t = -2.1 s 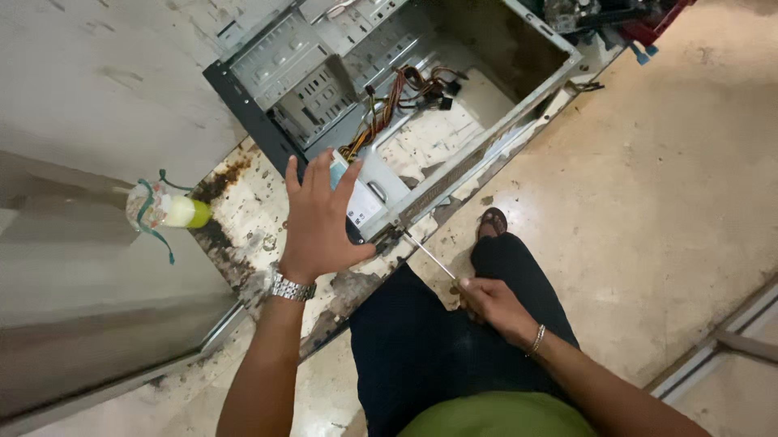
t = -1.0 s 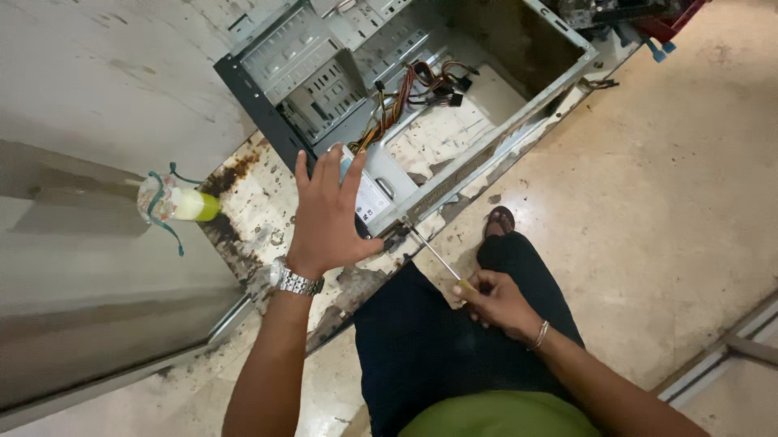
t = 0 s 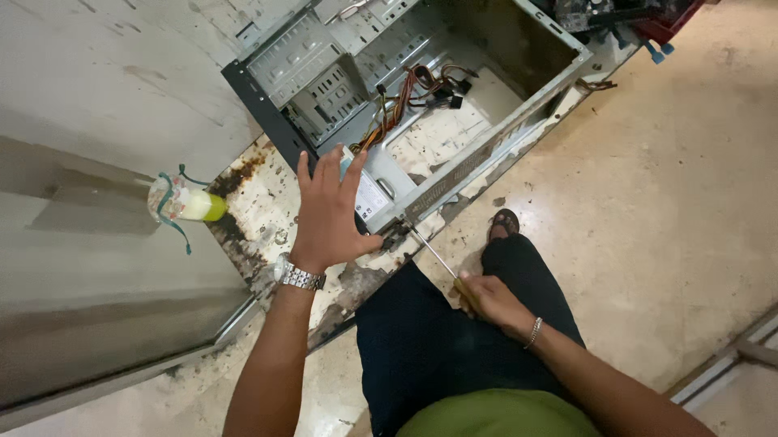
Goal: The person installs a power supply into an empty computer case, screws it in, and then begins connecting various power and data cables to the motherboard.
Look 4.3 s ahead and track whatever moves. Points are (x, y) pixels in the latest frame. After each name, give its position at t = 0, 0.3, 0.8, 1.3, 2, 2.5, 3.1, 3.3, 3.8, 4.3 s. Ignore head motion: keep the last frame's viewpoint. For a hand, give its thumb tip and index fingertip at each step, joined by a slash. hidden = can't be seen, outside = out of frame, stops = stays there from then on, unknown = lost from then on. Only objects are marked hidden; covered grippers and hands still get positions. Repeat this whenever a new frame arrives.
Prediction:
yellow-handled screwdriver: (455, 277) (455, 274) (455, 278) (455, 278) (460, 282) (458, 303) (454, 310) (455, 310) (454, 308) (451, 316)
left hand: (378, 234)/(367, 152) (378, 232)/(369, 151) (381, 234)/(368, 152) (379, 236)/(365, 150) (314, 270)/(310, 260) (358, 275)/(365, 272) (389, 262)/(391, 253) (393, 262)/(394, 252) (392, 263)/(393, 254) (393, 269)/(397, 258)
right hand: (459, 270)/(458, 301) (459, 275)/(453, 290) (451, 286)/(455, 295) (456, 277)/(456, 298) (458, 289)/(483, 304) (458, 319)/(454, 319) (460, 329)/(449, 318) (459, 329)/(451, 323) (459, 327)/(449, 315) (454, 337)/(460, 340)

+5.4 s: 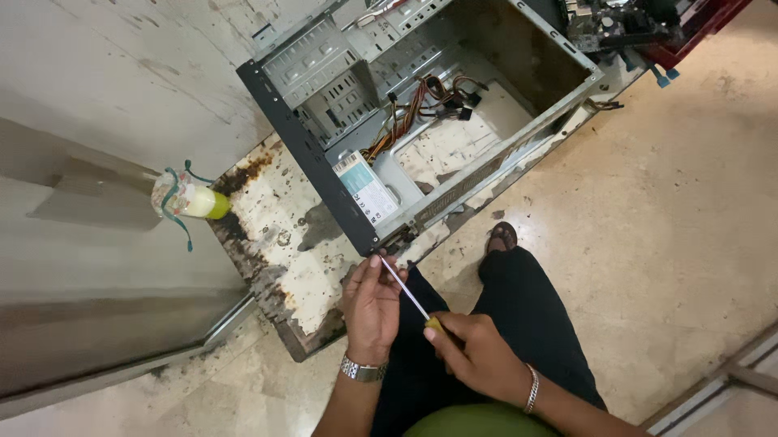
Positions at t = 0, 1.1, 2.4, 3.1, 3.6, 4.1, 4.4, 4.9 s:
left hand: (377, 261)/(379, 257) (390, 260)/(390, 262) (375, 184)/(346, 169) (376, 185)/(348, 163) (373, 184)/(348, 163) (374, 188)/(346, 167) stops
right hand: (426, 330)/(440, 354) (426, 332)/(431, 340) (430, 316)/(421, 344) (432, 307)/(418, 328) (425, 312)/(424, 336) (424, 325)/(416, 350) (427, 315)/(414, 348) (417, 312)/(419, 354)

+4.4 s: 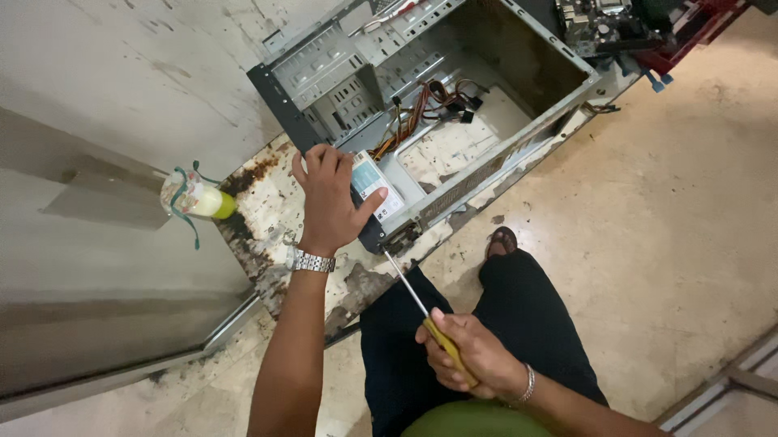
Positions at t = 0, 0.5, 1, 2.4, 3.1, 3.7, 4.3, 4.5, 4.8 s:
open metal computer case: (422, 108) (422, 108) (422, 108) (422, 108) (412, 93) (404, 113) (411, 148) (413, 149) (402, 169)
yellow-handled screwdriver: (428, 317) (429, 315) (461, 315) (457, 300) (531, 228) (483, 268) (609, 248) (590, 241) (594, 247)
left hand: (388, 189)/(356, 165) (387, 189)/(356, 168) (410, 198)/(377, 155) (435, 313)/(436, 301) (419, 249)/(367, 213) (359, 258)/(361, 241) (282, 252)/(264, 226) (306, 210)/(276, 182) (299, 242)/(265, 212)
right hand: (434, 310)/(421, 342) (424, 306)/(427, 347) (450, 323)/(453, 342) (456, 320)/(474, 325) (511, 236)/(516, 226) (472, 275)/(487, 282) (572, 242)/(580, 216) (557, 242)/(569, 219) (566, 251)/(574, 236)

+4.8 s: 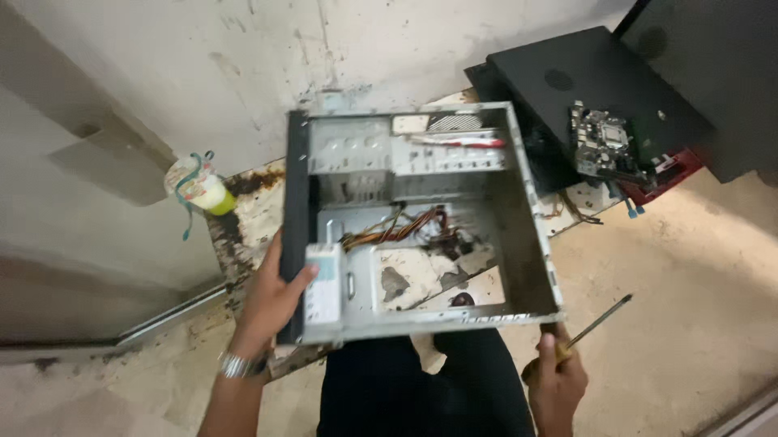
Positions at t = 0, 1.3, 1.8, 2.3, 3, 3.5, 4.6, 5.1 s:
open metal computer case: (416, 221) (398, 213) (397, 215) (413, 209) (400, 235) stops
yellow-handled screwdriver: (574, 340) (581, 271) (527, 340) (536, 333) (543, 255) hidden hidden hidden
bundle of colored power cables: (411, 229) (411, 229) (411, 229) (411, 229) (411, 229) (430, 243) (418, 241) (399, 207)
left hand: (313, 265)/(283, 226) (319, 248)/(272, 232) (322, 262)/(293, 226) (355, 275)/(349, 233) (340, 300)/(336, 281) (428, 251)/(403, 246) (415, 223)/(424, 206) (404, 186)/(416, 179)
right hand: (550, 338)/(556, 326) (559, 267)/(547, 278) (505, 349)/(506, 365) (512, 339)/(505, 348) (537, 261)/(536, 242) (546, 233)/(550, 220) (428, 256)/(435, 252) (448, 216)/(445, 219)

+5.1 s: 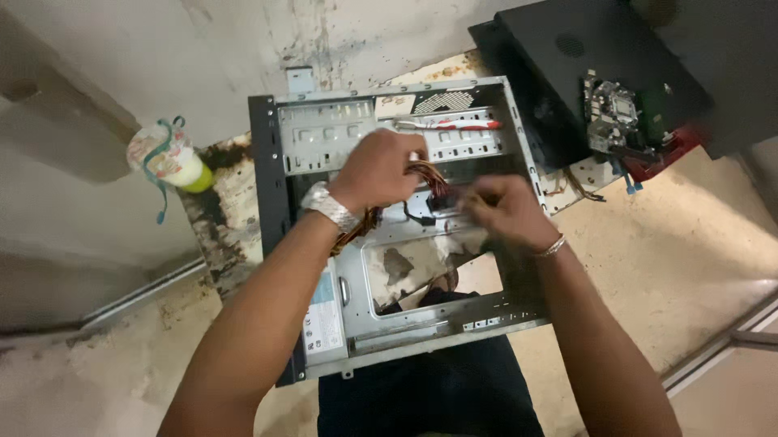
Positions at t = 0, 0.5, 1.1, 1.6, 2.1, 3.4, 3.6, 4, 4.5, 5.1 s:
bundle of colored power cables: (407, 194) (384, 182) (381, 178) (386, 182) (405, 197) (379, 200) (377, 195) (377, 201) (421, 187) (385, 199)
left hand: (416, 173)/(429, 165) (414, 145)/(422, 132) (403, 122)/(404, 118) (404, 125)/(398, 150) (447, 173)/(461, 117) (415, 147)/(410, 147) (404, 150)/(401, 138) (395, 148)/(394, 149) (485, 146)/(464, 151) (411, 126)/(422, 129)
right hand: (464, 206)/(461, 210) (443, 139)/(461, 89) (433, 167)/(432, 147) (445, 147)/(439, 134) (450, 144)/(446, 130) (501, 217)/(508, 200) (517, 223)/(529, 203) (528, 230)/(534, 206) (566, 219)/(571, 205) (460, 137)/(454, 130)

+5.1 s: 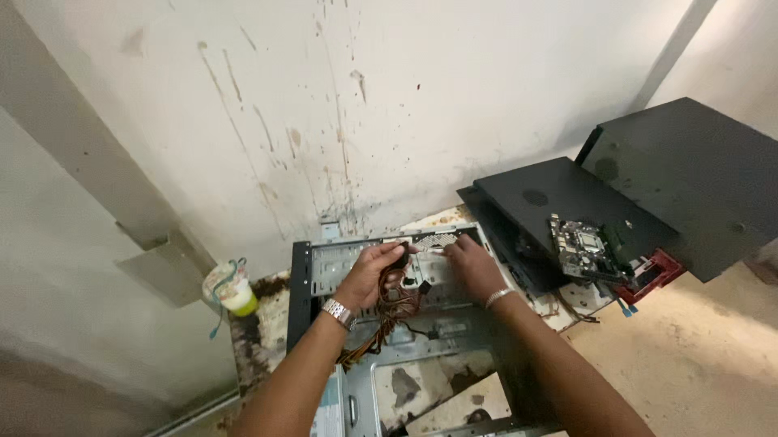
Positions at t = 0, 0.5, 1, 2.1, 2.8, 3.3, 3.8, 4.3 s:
red and white toothbrush: (438, 250) (422, 280) (417, 283) (424, 290) (423, 292) (441, 267) stops
left hand: (404, 247)/(413, 249) (405, 243)/(411, 257) (408, 239)/(414, 251) (415, 244)/(418, 256) (416, 247)/(420, 257) (415, 258)/(414, 239) (431, 268)/(426, 251) (422, 270)/(424, 247)
right hand: (451, 257)/(446, 252) (443, 301)/(429, 276) (438, 297)/(421, 280) (442, 303)/(424, 290) (444, 308)/(428, 289) (460, 294)/(449, 268) stops

